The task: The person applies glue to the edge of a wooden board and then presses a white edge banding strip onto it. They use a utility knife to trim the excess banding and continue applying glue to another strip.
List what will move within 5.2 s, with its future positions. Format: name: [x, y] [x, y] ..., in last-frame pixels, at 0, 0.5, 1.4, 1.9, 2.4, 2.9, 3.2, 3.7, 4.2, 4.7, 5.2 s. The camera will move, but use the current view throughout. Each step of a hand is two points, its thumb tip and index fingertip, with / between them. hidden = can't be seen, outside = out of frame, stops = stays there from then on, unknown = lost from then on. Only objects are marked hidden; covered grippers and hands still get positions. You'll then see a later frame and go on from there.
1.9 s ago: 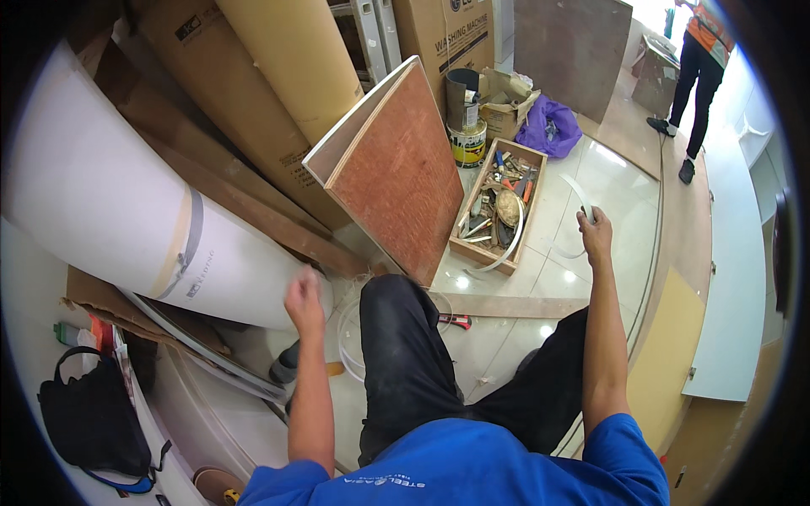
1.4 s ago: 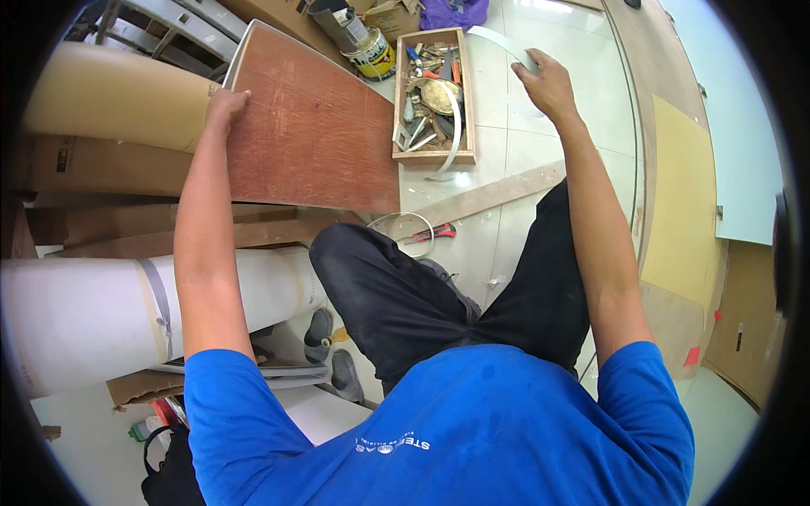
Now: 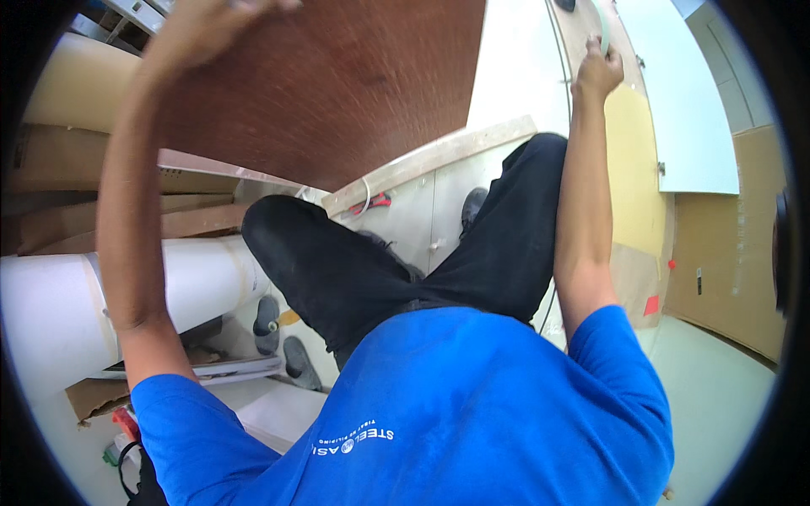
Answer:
brown plywood door panel with white face and hinges: [335, 91] [386, 90] [347, 91] [345, 82] [378, 58] [372, 75] [365, 82] [398, 55] [372, 86] [377, 168] [361, 184]
short white edge banding strip: [604, 32] [572, 9] [484, 19] [470, 8] [490, 55] [481, 64] [475, 71] [496, 70] [482, 68] [511, 77] [502, 65]
plastic bottle of yellow glue: [286, 319] [286, 319] [286, 319] [286, 319] [286, 319] [306, 313] [305, 311] [310, 284] [291, 293] [228, 308] [213, 290]
left hand: outside [353, 40]/[350, 16] [305, 50]/[290, 35] [255, 66]/[250, 40] [293, 306]/[307, 306] [299, 309]/[302, 302] [299, 312]/[303, 302] [300, 286]/[308, 282] [281, 297]/[285, 290] [218, 312]/[227, 296] [201, 292]/[213, 275]
right hand: [592, 35]/[595, 37] [574, 21]/[568, 23] [467, 16]/[467, 24] [455, 9]/[455, 10] [497, 9]/[485, 3] [484, 27]/[484, 20] [473, 38]/[472, 29] [502, 29]/[495, 19] [482, 36]/[486, 34] [494, 118]/[493, 106] [493, 119]/[493, 102]

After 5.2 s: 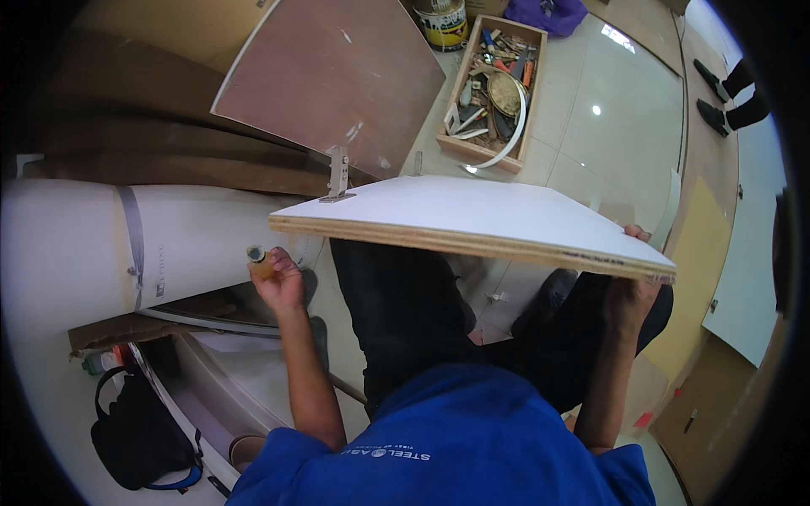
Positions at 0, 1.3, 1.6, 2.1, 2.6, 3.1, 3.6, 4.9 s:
brown plywood door panel with white face and hinges: [462, 221] [525, 133] [529, 133] [525, 134] [528, 136] [514, 135] [524, 142] [505, 136]
short white edge banding strip: [670, 209] [640, 135] [638, 137] [640, 134] [641, 136] [634, 148] [643, 147] [645, 144]
plastic bottle of yellow glue: [261, 266] hidden [718, 46] outside [687, 28] outside [698, 43] outside
right hand: [636, 261]/[639, 233] [618, 133]/[617, 120] [620, 133]/[619, 118] [618, 131]/[617, 119] [619, 134]/[618, 121] [621, 136]/[620, 122] [630, 136]/[626, 130] [631, 137]/[626, 128]

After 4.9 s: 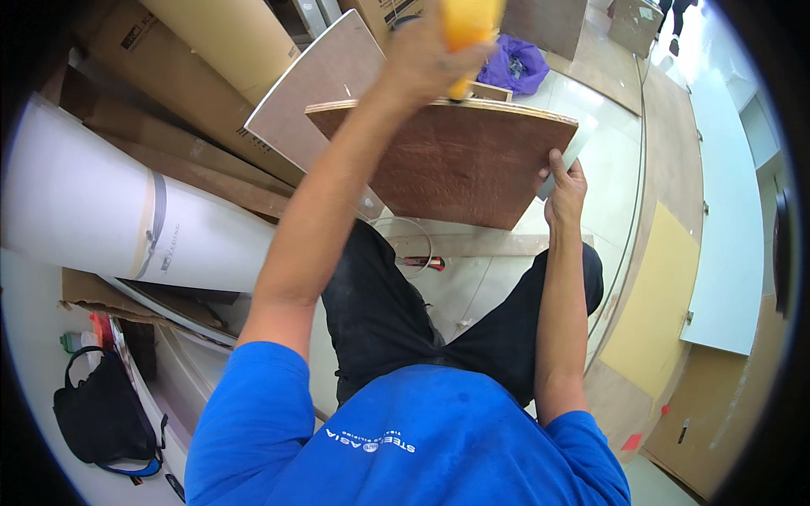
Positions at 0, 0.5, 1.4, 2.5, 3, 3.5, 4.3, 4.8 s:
brown plywood door panel with white face and hinges: [456, 162] [448, 159] [447, 160] [442, 158] [442, 160] [466, 165] [478, 174] [451, 159]
plastic bottle of yellow glue: [468, 32] [313, 38] [365, 38] [274, 53] [276, 53] [554, 49] [593, 60] [355, 29]
left hand: [492, 45]/[460, 11] [341, 40]/[322, 34] [378, 42]/[352, 8] [302, 55]/[281, 44] [303, 53]/[282, 45] [580, 67]/[565, 7] [613, 79]/[589, 26] [384, 45]/[359, 25]

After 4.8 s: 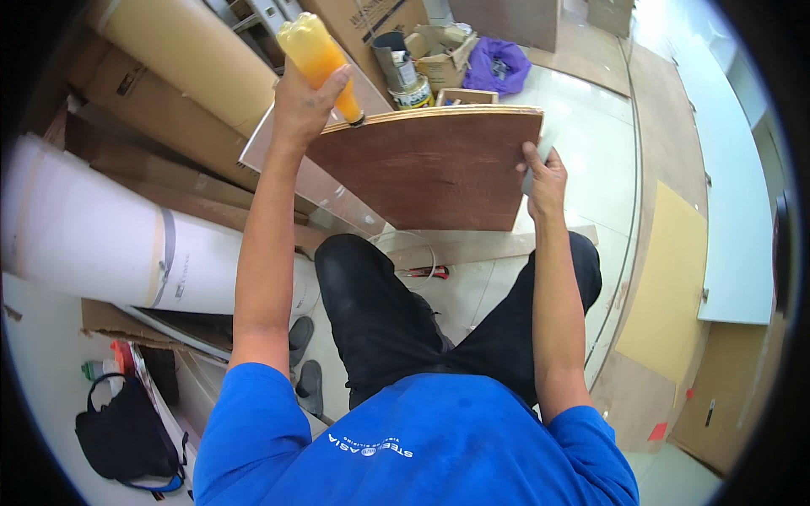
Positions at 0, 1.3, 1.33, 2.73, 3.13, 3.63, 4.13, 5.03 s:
brown plywood door panel with white face and hinges: [433, 168] [428, 172] [428, 172] [446, 159] [433, 166] [435, 167] [435, 180] [558, 298]
short white edge banding strip: [540, 152] [553, 149] [552, 150] [546, 178] [544, 184] [541, 184] [553, 195] hidden
plastic bottle of yellow glue: [319, 61] [211, 157] [211, 163] [338, 359] stops
left hand: [347, 71]/[324, 55] [196, 152]/[212, 143] [198, 165]/[214, 153] [339, 360]/[354, 359] [322, 372]/[332, 377] [336, 207]/[323, 184] [353, 207]/[353, 195] [454, 303]/[448, 284]
right hand: [524, 143]/[527, 137] [535, 148]/[537, 148] [535, 146]/[536, 146] [555, 139]/[555, 136] [551, 149]/[551, 146] [532, 164]/[539, 162] [542, 178]/[548, 176] [685, 235]/[674, 215]

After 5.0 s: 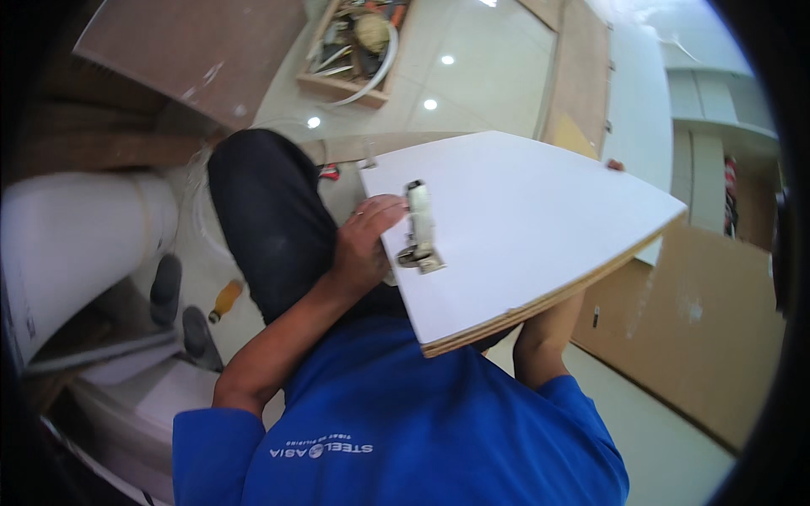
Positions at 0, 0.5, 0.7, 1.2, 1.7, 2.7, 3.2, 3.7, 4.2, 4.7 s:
brown plywood door panel with white face and hinges: [513, 228] [531, 192] [537, 141] outside outside [607, 2] [635, 50] [578, 106] [631, 63] [596, 40]
short white edge banding strip: hidden hidden [587, 170] hidden hidden [518, 86] [551, 115] [540, 109] [528, 104] [497, 106]
left hand: [403, 233]/[402, 212] [416, 213]/[421, 185] [518, 147]/[509, 121] [739, 147]/[743, 132] [729, 179]/[733, 163] [716, 225]/[720, 215] unknown
right hand: [622, 193]/[615, 171] [627, 188]/[620, 168] [625, 179]/[618, 158] [581, 122]/[563, 99] [548, 110]/[525, 88] [556, 135]/[530, 109] [580, 132]/[566, 109] [553, 106]/[547, 88] [532, 92]/[522, 71] [515, 83]/[510, 83]

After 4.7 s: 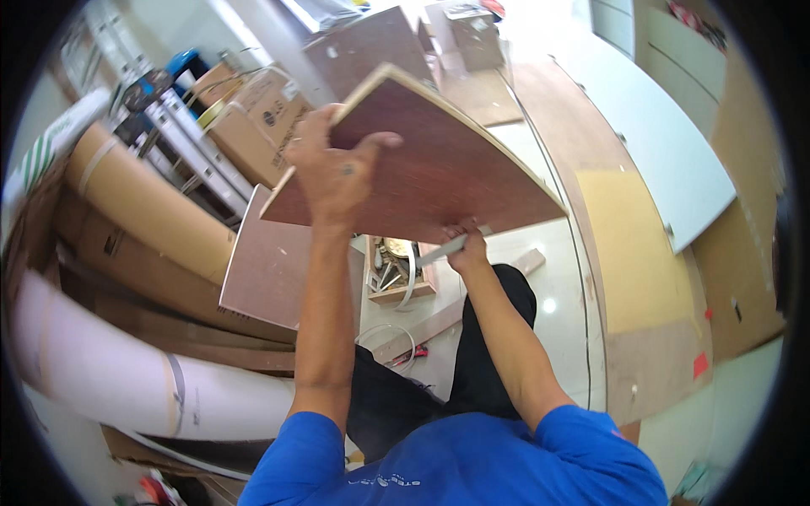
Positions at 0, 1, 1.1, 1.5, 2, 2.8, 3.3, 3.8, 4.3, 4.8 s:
brown plywood door panel with white face and hinges: [418, 167] [327, 245] [324, 253] [316, 263] [305, 230] [481, 184] [503, 242] [476, 259] [482, 272] [479, 277]
short white edge banding strip: [445, 249] [536, 213] [530, 224] [495, 282] [489, 328] stops
left hand: [391, 137]/[348, 112] [280, 175]/[245, 162] [277, 178]/[245, 165] [247, 183]/[213, 175] [154, 231]/[147, 229] [355, 239]/[331, 230] [378, 297]/[405, 282] [398, 343]/[411, 320] [404, 328]/[415, 311] [404, 326]/[415, 309]
right hand: [465, 217]/[464, 219] [522, 217]/[535, 213] [518, 219]/[537, 209] [500, 291]/[506, 280] [430, 255]/[409, 271] [618, 168]/[596, 158] [633, 194]/[610, 172] [567, 164]/[548, 165] [560, 174]/[537, 179] [533, 172]/[513, 174]

